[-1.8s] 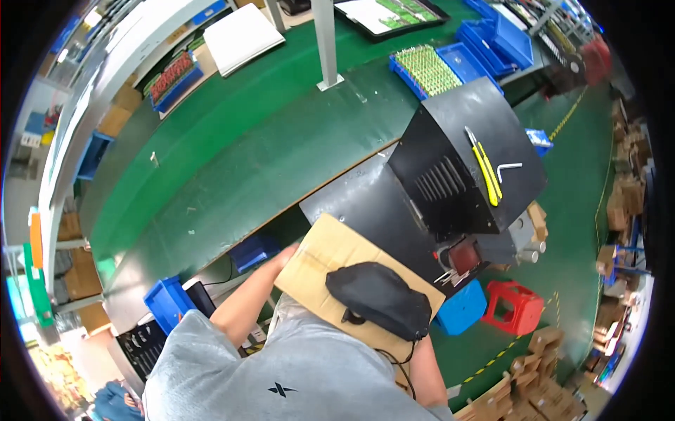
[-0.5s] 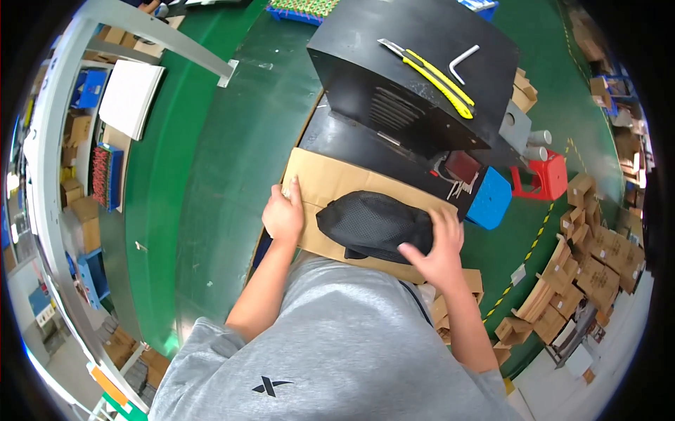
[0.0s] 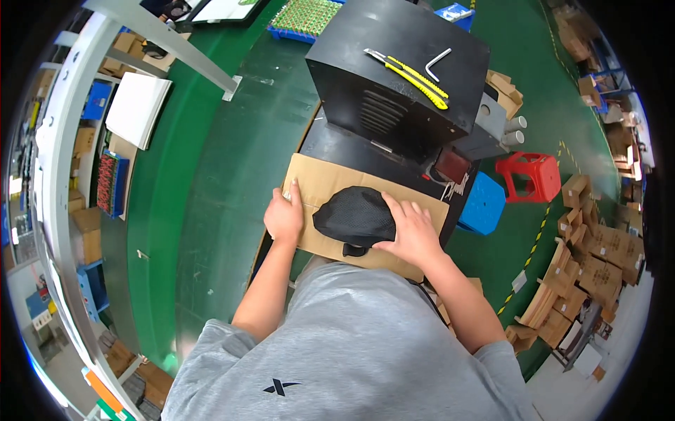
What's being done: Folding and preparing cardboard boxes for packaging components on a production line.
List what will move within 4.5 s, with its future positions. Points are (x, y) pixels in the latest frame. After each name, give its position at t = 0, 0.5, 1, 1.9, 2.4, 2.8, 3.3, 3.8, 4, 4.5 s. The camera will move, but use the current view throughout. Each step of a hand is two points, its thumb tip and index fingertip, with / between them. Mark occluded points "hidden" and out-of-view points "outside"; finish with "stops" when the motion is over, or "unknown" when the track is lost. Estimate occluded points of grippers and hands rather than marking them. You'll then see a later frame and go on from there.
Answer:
large cardboard carton: (364, 214) (360, 212) (357, 215) (357, 215) (357, 215) (338, 220) (347, 215) stops
black fabric pouch: (361, 218) (387, 227) (410, 238) (418, 247) (469, 244) (457, 240) (438, 248) (447, 242) stops
yellow utility knife: (411, 80) (411, 80) (404, 70) (410, 242) (464, 245) (458, 248) (439, 247) (452, 236) (449, 235) (464, 220)
left hand: (295, 182)/(281, 194) (295, 189)/(277, 186) (373, 249)/(368, 199) (373, 260)/(388, 217) (426, 260)/(432, 212) (297, 201)/(264, 185) (304, 202)/(268, 186) stops
right hand: (380, 248)/(388, 194) (400, 255)/(410, 207) (415, 81)/(416, 63) (407, 270)/(415, 215) (451, 262)/(454, 235) (446, 247)/(447, 241) (427, 247)/(442, 243) (440, 239)/(453, 232) (437, 233)/(449, 228) (457, 222)/(463, 219)

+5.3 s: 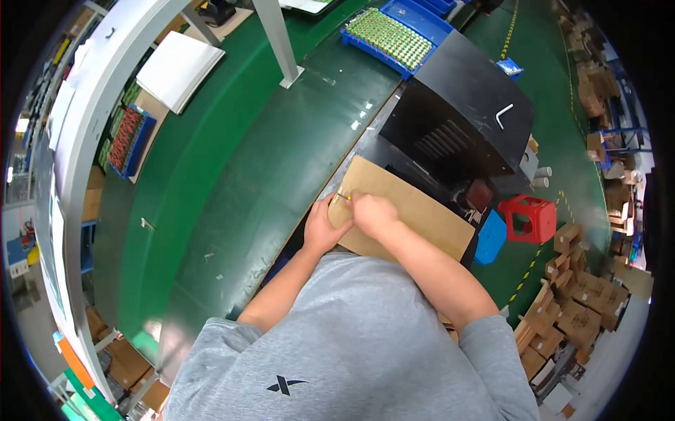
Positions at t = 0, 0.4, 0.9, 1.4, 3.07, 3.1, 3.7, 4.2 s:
yellow utility knife: (349, 199) (350, 201) (384, 219) (431, 248) (456, 258) (456, 257) (450, 272) (470, 234)
left hand: (354, 222)/(334, 196) (354, 222)/(334, 195) (354, 221)/(332, 196) (351, 221)/(329, 194) (387, 221)/(371, 216) (387, 221)/(372, 217) (390, 226)/(371, 225) (382, 234)/(373, 235)
right hand: (351, 205)/(358, 203) (357, 212)/(361, 206) (385, 226)/(391, 224) (430, 254)/(439, 255) (459, 258)/(451, 270) (458, 258)/(451, 270) (447, 271)/(446, 279) (464, 233)/(467, 236)

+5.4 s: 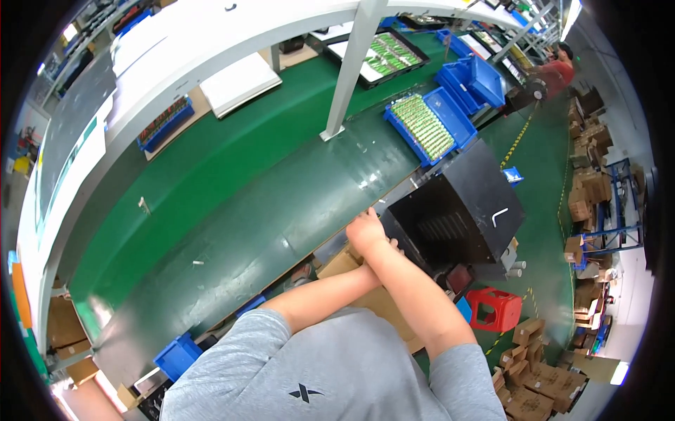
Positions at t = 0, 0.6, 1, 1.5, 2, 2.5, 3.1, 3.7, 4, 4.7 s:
large cardboard carton: (374, 295) (379, 292) (380, 286) (385, 281) (389, 290) (394, 291) (403, 296) (386, 289) (394, 291) (398, 295)
yellow utility knife: hidden (350, 216) (423, 250) (393, 301) (367, 299) (398, 300) (425, 296) (483, 206) stops
left hand: (400, 260)/(404, 249) (387, 265)/(393, 247) (377, 278)/(401, 263) (372, 271)/(398, 248) (382, 249)/(389, 250) (375, 255)/(388, 247) (353, 281)/(351, 273) (343, 288)/(347, 282) (342, 282)/(341, 281) (345, 280)/(339, 274)
right hand: (351, 232)/(351, 232) (352, 220)/(356, 219) (425, 250)/(418, 251) (399, 287)/(392, 290) (369, 297)/(366, 304) (390, 303)/(396, 306) (415, 302)/(421, 296) (481, 220)/(487, 212) (398, 313)/(397, 313) (390, 317)/(392, 318)

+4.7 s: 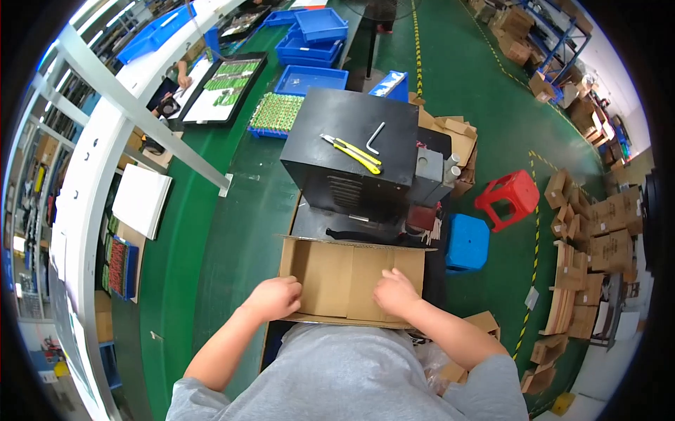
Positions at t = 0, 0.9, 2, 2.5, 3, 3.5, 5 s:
small brown cardboard box: (382, 284) (382, 284) (379, 285) (384, 289) (388, 285) (386, 285) (284, 289)
left hand: (299, 299)/(291, 297) (326, 283)/(322, 250) (351, 274)/(347, 246) (363, 286)/(365, 261) (366, 282)/(367, 258) (367, 294)/(370, 253) (251, 297)/(273, 282)
right hand: (379, 299)/(383, 298) (372, 268)/(381, 250) (370, 271)/(388, 261) (371, 273)/(386, 262) (380, 281)/(381, 255) (387, 296)/(395, 259) (288, 292)/(306, 251)

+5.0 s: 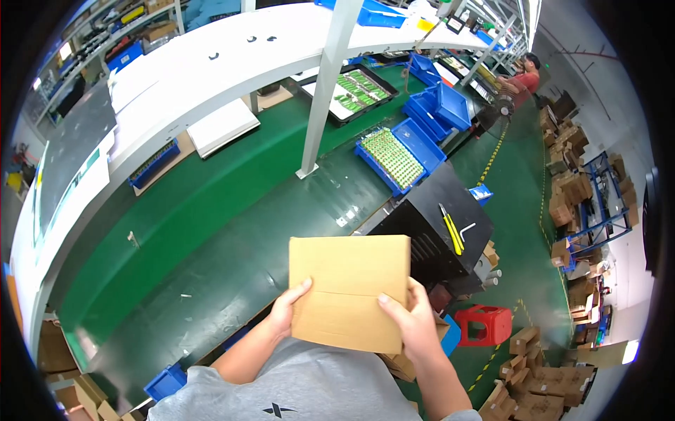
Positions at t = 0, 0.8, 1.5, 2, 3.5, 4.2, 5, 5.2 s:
large cardboard carton: (406, 356) (406, 356) (406, 356) (396, 313) (379, 308) stops
small brown cardboard box: (349, 293) (268, 231) (311, 221) stops
left hand: (308, 282)/(325, 280) (252, 233)/(258, 235) (317, 277)/(317, 267) (314, 300)/(320, 278) (314, 295)/(318, 287) (316, 292)/(322, 277) stops
right hand: (379, 298)/(396, 276) (363, 333)/(368, 328) (362, 305)/(360, 306) (363, 297)/(357, 299) (365, 300)/(359, 301) (362, 298)/(357, 298) (365, 301)/(359, 304) (366, 295)/(361, 303)

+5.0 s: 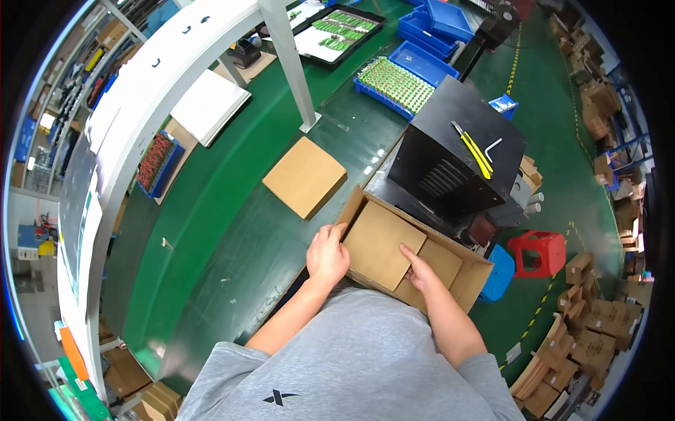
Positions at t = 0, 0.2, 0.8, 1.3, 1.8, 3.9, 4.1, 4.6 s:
small brown cardboard box: (383, 244) (383, 243) (400, 253) (398, 256) (403, 263) (287, 175) stops
left hand: (339, 246)/(343, 225) (339, 249)/(343, 226) (390, 247)/(377, 228) (395, 228)/(379, 232) (383, 217)/(391, 231) (354, 251)/(352, 215) (339, 249)/(348, 214) (338, 248)/(345, 214)
right hand: (401, 246)/(398, 249) (400, 240)/(399, 248) (414, 248)/(412, 258) (417, 249)/(414, 254) (413, 272)/(438, 266) (421, 256)/(430, 238) (422, 266)/(436, 245) (426, 260)/(437, 244)

